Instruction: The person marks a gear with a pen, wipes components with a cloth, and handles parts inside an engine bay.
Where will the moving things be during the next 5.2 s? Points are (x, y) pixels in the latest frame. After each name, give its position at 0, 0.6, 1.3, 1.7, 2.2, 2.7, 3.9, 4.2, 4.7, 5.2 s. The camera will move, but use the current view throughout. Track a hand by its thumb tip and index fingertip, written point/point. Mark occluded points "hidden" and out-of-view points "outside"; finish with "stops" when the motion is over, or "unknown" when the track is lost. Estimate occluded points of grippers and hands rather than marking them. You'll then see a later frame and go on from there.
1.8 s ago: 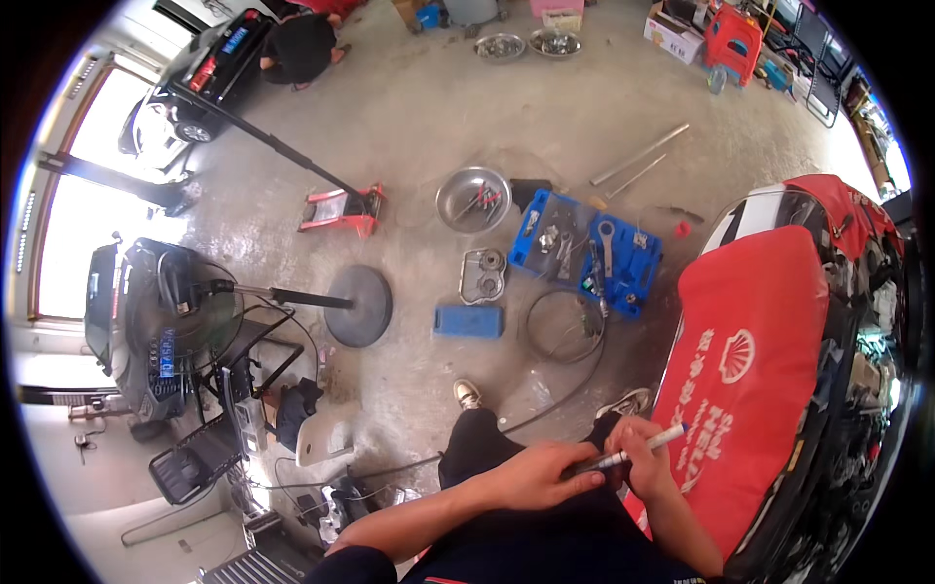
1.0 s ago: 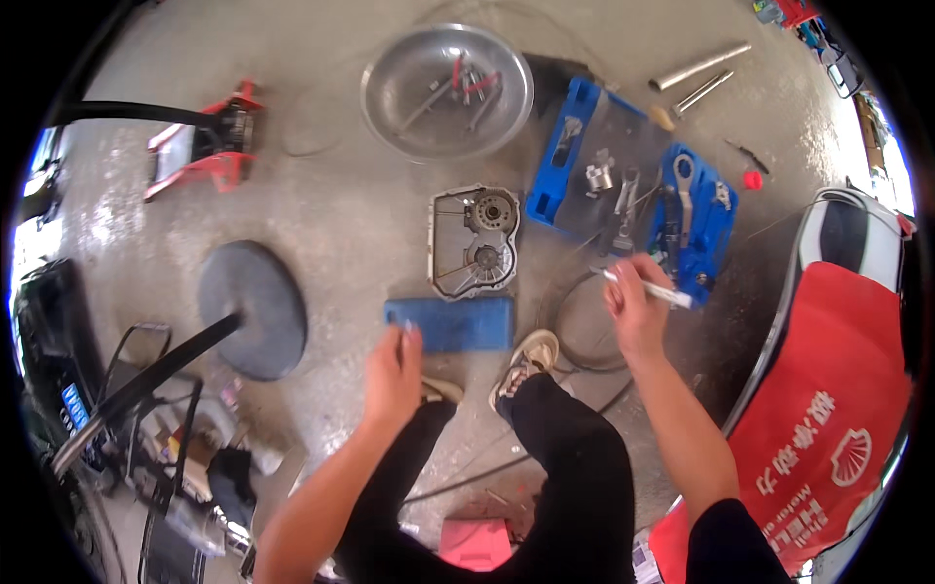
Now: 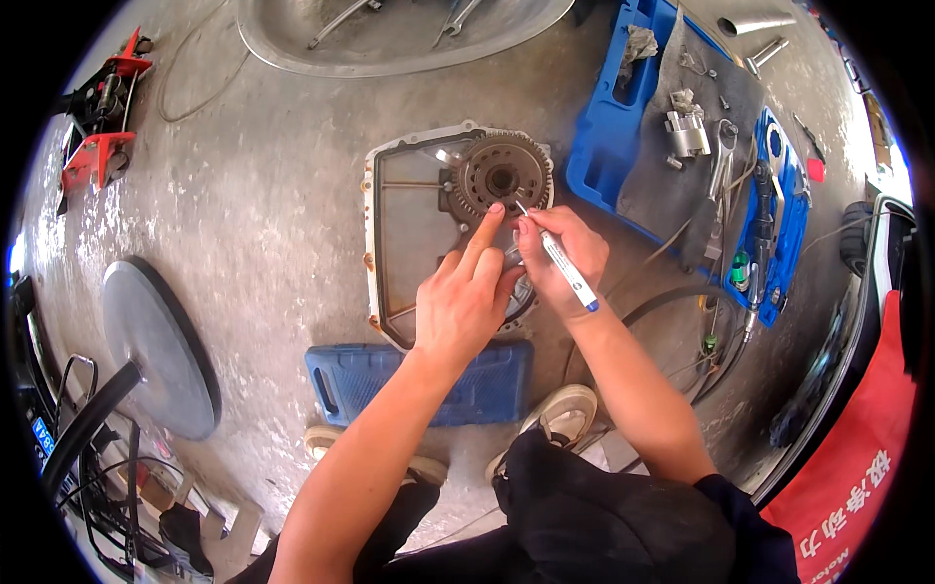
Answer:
white marker pen: (564, 267) (564, 262) (567, 260) (575, 258) (573, 260) (574, 268) (581, 268) (577, 265) (578, 265) (628, 275)
right hand: (518, 221)/(532, 217) (521, 219)/(530, 217) (521, 221)/(532, 221) (529, 220)/(540, 217) (527, 223)/(537, 217) (531, 227)/(540, 222) (535, 225)/(544, 220) (532, 225)/(540, 220) (533, 225)/(544, 221) (619, 243)/(583, 265)

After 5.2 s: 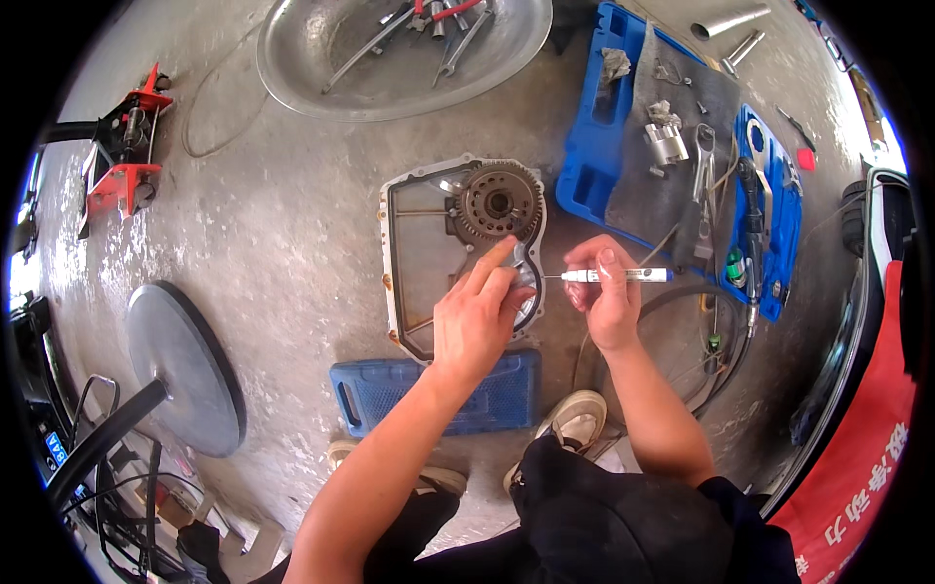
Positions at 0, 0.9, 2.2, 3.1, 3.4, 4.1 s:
white marker pen: (614, 274) (598, 307) (616, 258) hidden hidden hidden
left hand: (522, 288)/(507, 279) (546, 341)/(543, 321) (514, 332)/(516, 327) unknown
right hand: (602, 247)/(573, 270) (585, 282)/(519, 290) (641, 201)/(638, 197) unknown

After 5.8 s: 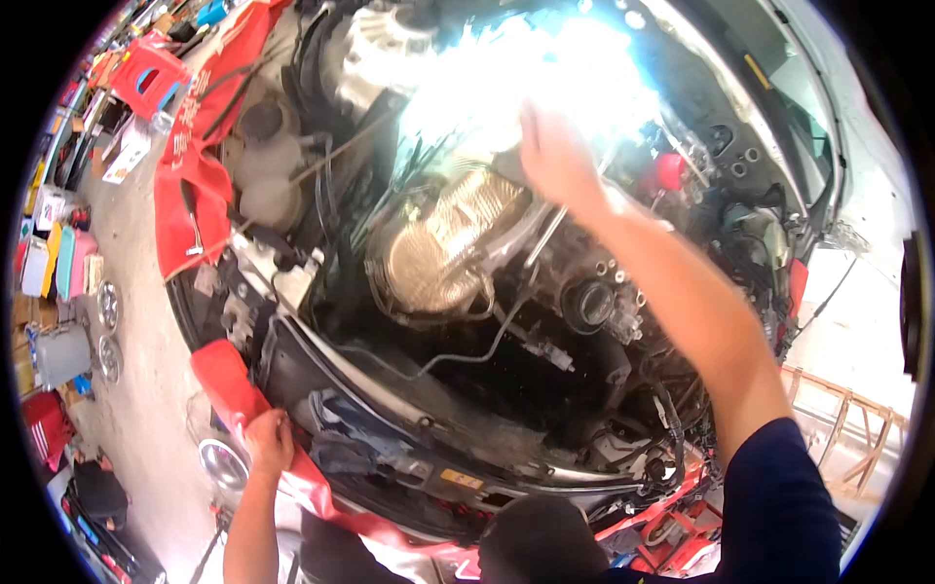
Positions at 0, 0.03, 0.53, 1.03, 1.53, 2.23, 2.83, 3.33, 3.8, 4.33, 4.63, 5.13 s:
curved metal hook spanner: hidden hidden hidden (679, 141) (679, 141) (679, 141) (648, 189) (661, 180) (694, 173) (688, 176) (685, 182) (679, 187)
small brass-colored bolt: hidden hidden hidden hidden hidden hidden (697, 202) (724, 190) (744, 181) (722, 191) (719, 194) (712, 201)
left hand: (284, 419)/(284, 414) (286, 417)/(285, 411) (276, 407)/(273, 396) (370, 164)/(362, 159) (454, 158)/(440, 142) (487, 113)/(472, 112) (439, 66)/(417, 82) (421, 67)/(391, 84) (586, 25)/(572, 23) (658, 127)/(659, 133) (654, 132)/(652, 141) (656, 133)/(654, 143)
right hand: (529, 132)/(526, 119) (521, 111)/(519, 97) (500, 102)/(496, 88) (474, 156)/(475, 124) (461, 159)/(468, 133) (607, 103)/(595, 99) (690, 205)/(687, 188) (705, 200)/(702, 194) (734, 180)/(731, 177) (722, 193)/(723, 193) (718, 199)/(721, 197) (706, 198)/(703, 206)

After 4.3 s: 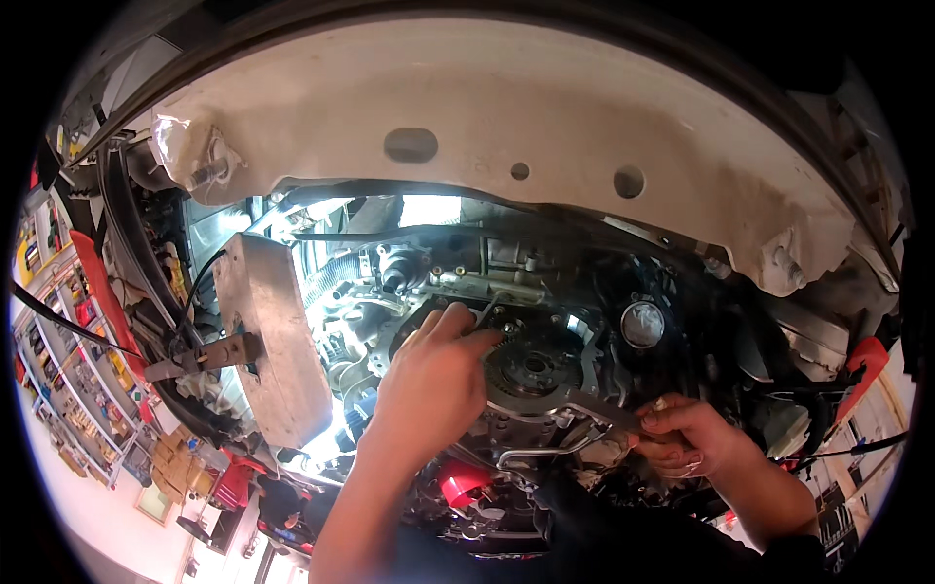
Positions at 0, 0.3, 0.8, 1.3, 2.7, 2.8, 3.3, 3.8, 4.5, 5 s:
curved metal hook spanner: (567, 399) (573, 389) (579, 374) (582, 374) (568, 398) (567, 399) (554, 400) (576, 384) stops
small brass-colored bolt: (660, 404) (666, 388) (672, 360) (676, 378) (669, 443) (664, 442) (642, 466) (681, 412) (673, 432) (669, 442)
left hand: (466, 357)/(494, 331) (471, 353)/(492, 335) (473, 359)/(494, 345) (472, 356)/(489, 345) (481, 349)/(495, 340) (481, 350)/(495, 343) (479, 347)/(494, 340) (486, 342)/(490, 335) (494, 352)/(493, 351) (494, 353)/(494, 346)
right hand: (649, 421)/(632, 442) (654, 405)/(641, 427) (648, 372)/(640, 384) (642, 382)/(639, 377) (638, 452)/(619, 415) (636, 452)/(616, 416) (622, 463)/(594, 424) (646, 419)/(623, 396) (648, 430)/(625, 399) (647, 439)/(620, 407)

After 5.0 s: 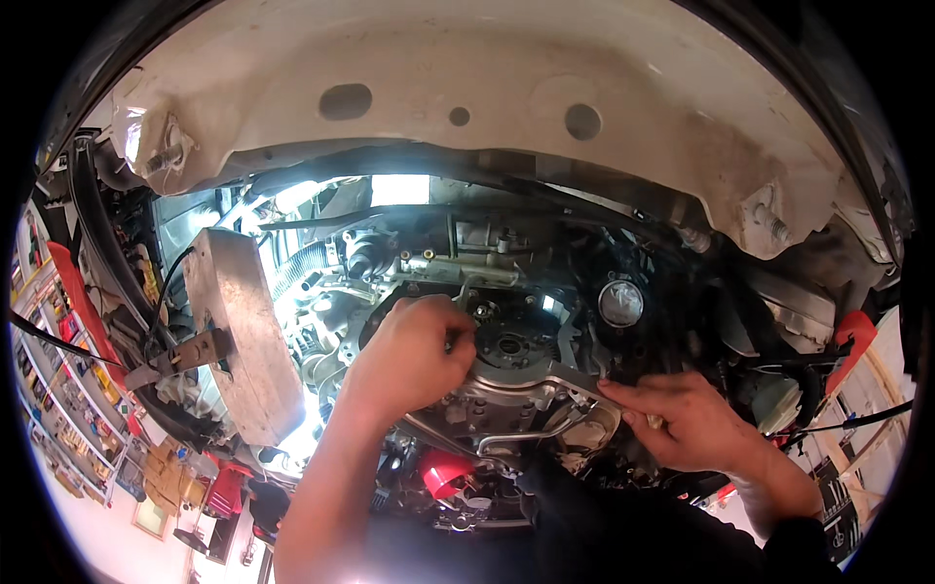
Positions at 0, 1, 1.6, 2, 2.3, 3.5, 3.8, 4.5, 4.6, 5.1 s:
small brass-colored bolt: (654, 420) (629, 405) (622, 417) (621, 417) (625, 410) (690, 379) (687, 382) (682, 388) (681, 389) hidden
right hand: (631, 419)/(601, 387) (594, 413)/(568, 385) (609, 421)/(575, 385) (612, 420)/(571, 384) (600, 414)/(572, 382) (647, 373)/(623, 371) (687, 396)/(674, 435) (668, 393)/(662, 430) (650, 386)/(645, 415) (577, 395)/(616, 399)

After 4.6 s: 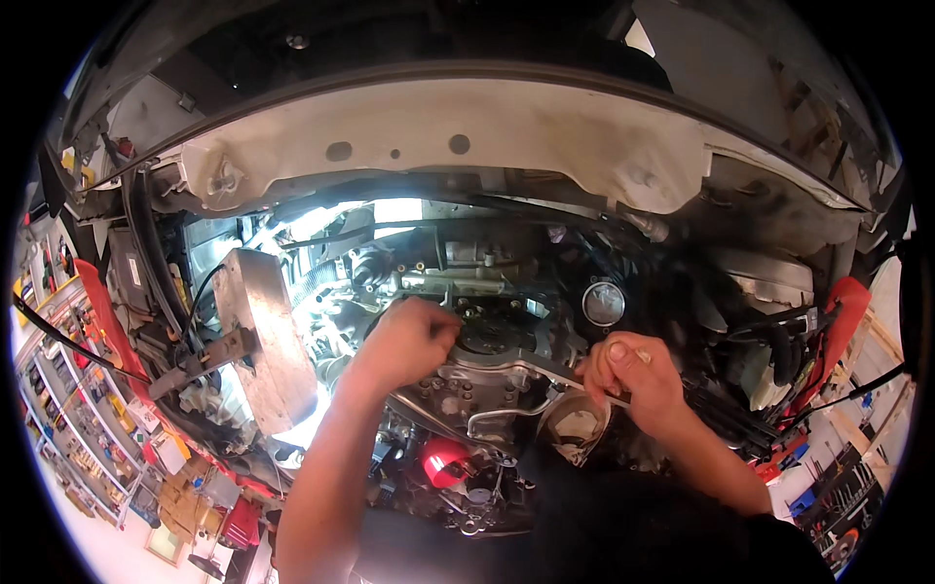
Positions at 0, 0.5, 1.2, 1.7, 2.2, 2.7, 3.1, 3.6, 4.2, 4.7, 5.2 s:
thin metal pin tool: (447, 296) (450, 295) (449, 296) hidden hidden hidden hidden (493, 267) (491, 307) hidden hidden
left hand: (449, 330)/(454, 323) (453, 330)/(458, 323) (453, 328)/(457, 324) (453, 323)/(455, 320) (456, 320)/(453, 322) (455, 324)/(457, 317) (456, 318)/(457, 315) (483, 287)/(486, 285) (498, 299)/(487, 300) (500, 295)/(480, 296) (500, 293)/(482, 292)
right hand: (611, 354)/(614, 385) (554, 376)/(594, 381) (559, 379)/(597, 378) (563, 371)/(597, 373) (554, 361)/(601, 381) (554, 367)/(599, 379) (556, 368)/(600, 377) (552, 381)/(593, 390) (547, 388)/(588, 395) stops

